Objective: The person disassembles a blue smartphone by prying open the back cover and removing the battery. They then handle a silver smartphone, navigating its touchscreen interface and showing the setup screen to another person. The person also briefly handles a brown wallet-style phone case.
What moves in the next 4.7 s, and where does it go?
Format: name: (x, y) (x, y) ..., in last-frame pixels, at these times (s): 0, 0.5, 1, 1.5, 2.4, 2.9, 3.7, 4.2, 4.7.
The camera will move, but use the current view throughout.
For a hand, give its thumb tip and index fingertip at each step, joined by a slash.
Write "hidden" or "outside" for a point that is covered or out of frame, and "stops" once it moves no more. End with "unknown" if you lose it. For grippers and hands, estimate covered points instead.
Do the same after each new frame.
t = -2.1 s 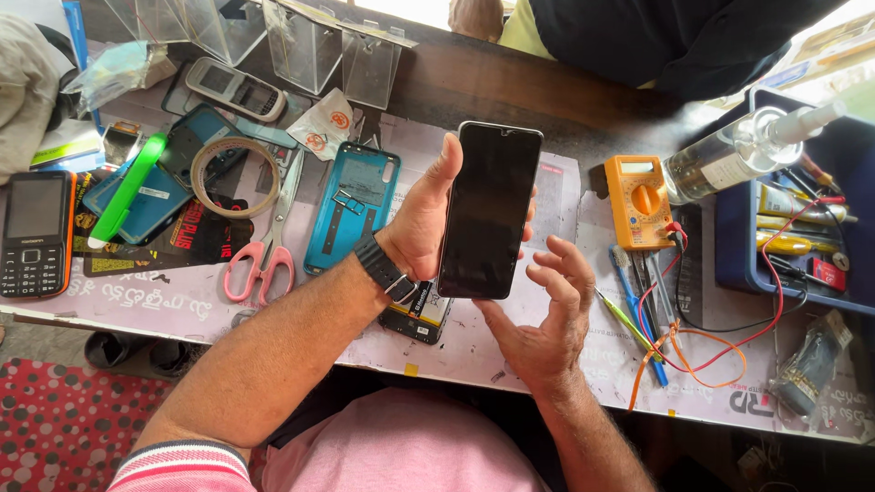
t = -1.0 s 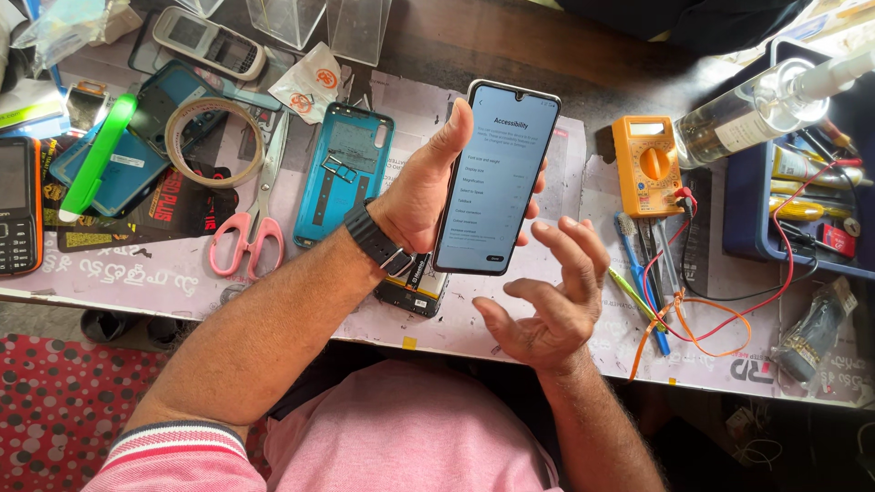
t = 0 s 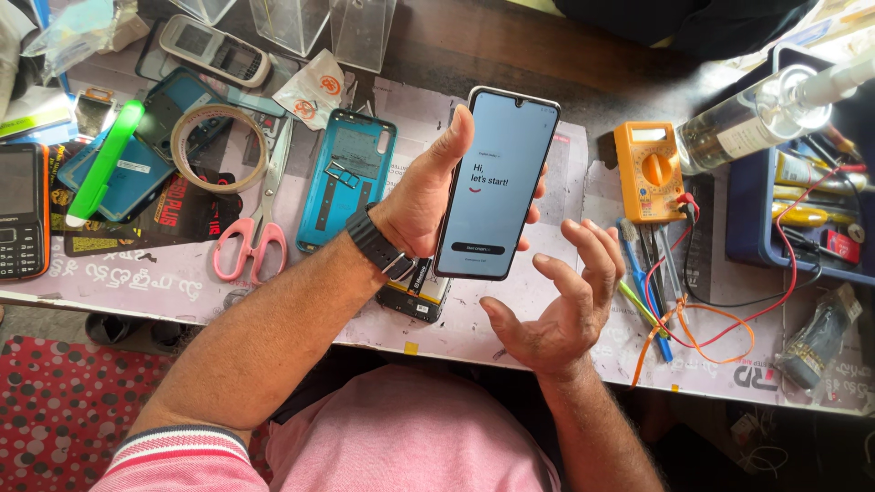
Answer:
silver smartphone: (498, 184) (497, 193) (501, 198) (502, 199) (501, 196) (501, 195) (498, 192) (499, 197) (446, 135)
left hand: (446, 114)/(536, 146) (446, 119)/(539, 150) (449, 126)/(544, 156) (450, 127)/(545, 155) (449, 127)/(546, 159) (449, 126)/(545, 156) (445, 121)/(543, 161) (449, 123)/(544, 160) (351, 57)/(492, 104)
right hand: (478, 295)/(541, 256) (484, 299)/(551, 255) (473, 296)/(555, 243) (468, 293)/(553, 236) (466, 289)/(550, 236) (467, 282)/(553, 229) (470, 283)/(521, 254) (470, 288)/(537, 244) (451, 332)/(477, 243)

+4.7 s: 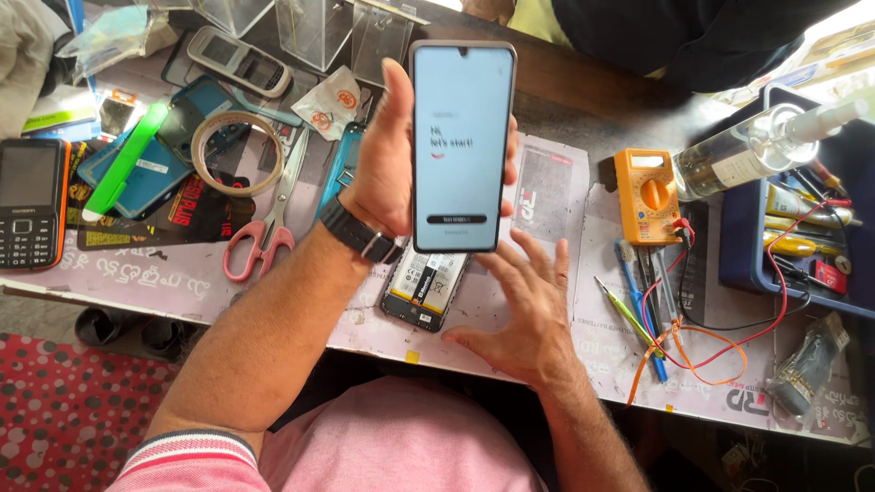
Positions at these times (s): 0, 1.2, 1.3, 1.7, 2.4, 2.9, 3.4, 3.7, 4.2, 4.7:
silver smartphone: (459, 146) (493, 178) (492, 179) (493, 180) (493, 176) (486, 179) (501, 190) (496, 199) (475, 208) (459, 220)
left hand: (377, 69)/(503, 119) (441, 101)/(533, 148) (442, 101)/(533, 147) (443, 102)/(533, 149) (445, 105)/(535, 148) (430, 136)/(526, 171) (438, 136)/(534, 184) (444, 137)/(535, 183) (445, 134)/(494, 159) (414, 111)/(511, 190)
right hand: (449, 338)/(480, 251) (467, 283)/(495, 270) (470, 284)/(495, 272) (476, 279)/(498, 269) (479, 277)/(497, 260) (480, 274)/(499, 254) (477, 293)/(507, 269) (477, 293)/(497, 264) (473, 294)/(498, 273) (464, 298)/(485, 283)

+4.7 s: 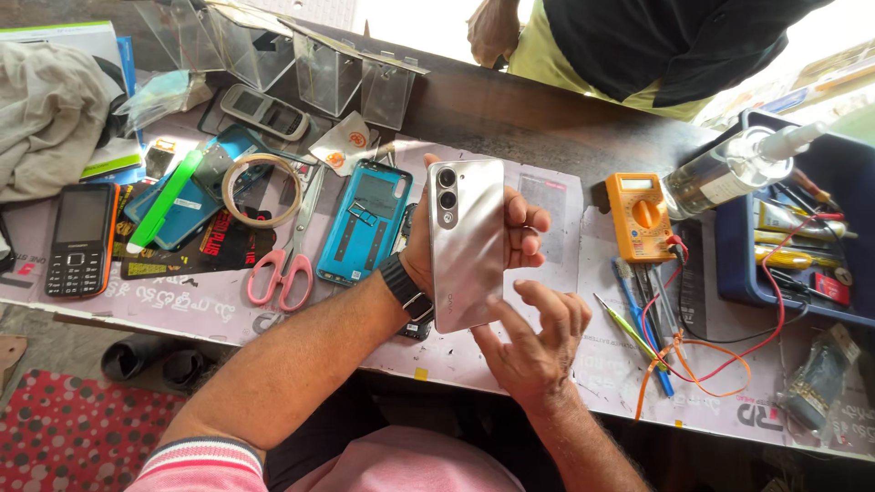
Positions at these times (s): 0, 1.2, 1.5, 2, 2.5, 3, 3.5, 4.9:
silver smartphone: (466, 245) (454, 235) (452, 230) (498, 225) (490, 225) (492, 233) (492, 221) (498, 233)
left hand: (424, 152)/(512, 216) (406, 154)/(502, 202) (397, 155)/(480, 205) (466, 172)/(539, 196) (433, 167)/(533, 195) (425, 159)/(530, 212) (440, 159)/(536, 197) (461, 163)/(536, 198)
right hand: (474, 320)/(493, 303) (523, 483)/(497, 399) (470, 366)/(511, 296) (512, 309)/(500, 289) (488, 313)/(488, 295) (472, 330)/(504, 319) (479, 310)/(517, 295) (485, 336)/(521, 283)

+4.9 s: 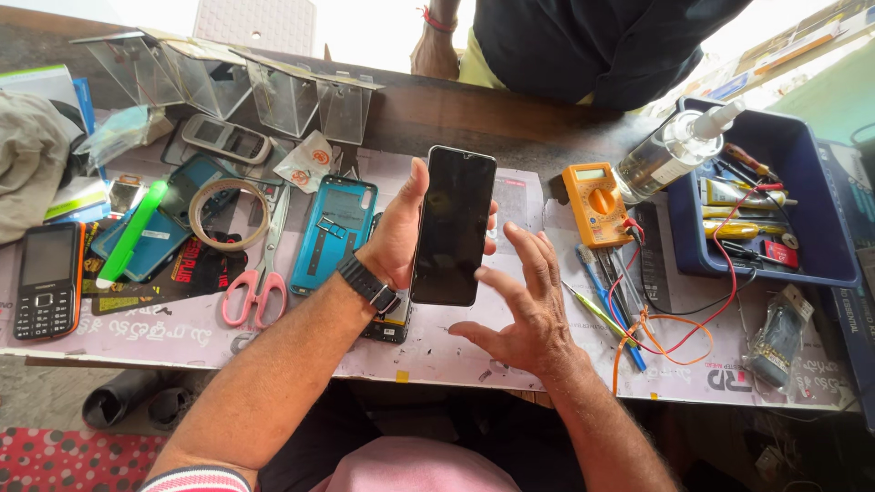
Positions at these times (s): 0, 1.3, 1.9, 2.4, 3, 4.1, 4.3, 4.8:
silver smartphone: (453, 227) (436, 204) (418, 201) (425, 206) (440, 206) (447, 212) stops
left hand: (407, 163)/(487, 190) (394, 165)/(462, 152) (352, 146)/(467, 160) (377, 153)/(458, 169) (385, 147)/(471, 166) (404, 158)/(481, 176) (399, 157)/(477, 174) (396, 161)/(472, 182)
right hand: (455, 330)/(479, 273) (441, 282)/(457, 251) (412, 313)/(408, 266) (430, 289)/(452, 258) (453, 287)/(448, 261) (446, 294)/(443, 267) (447, 296)/(443, 269) (444, 305)/(438, 272)

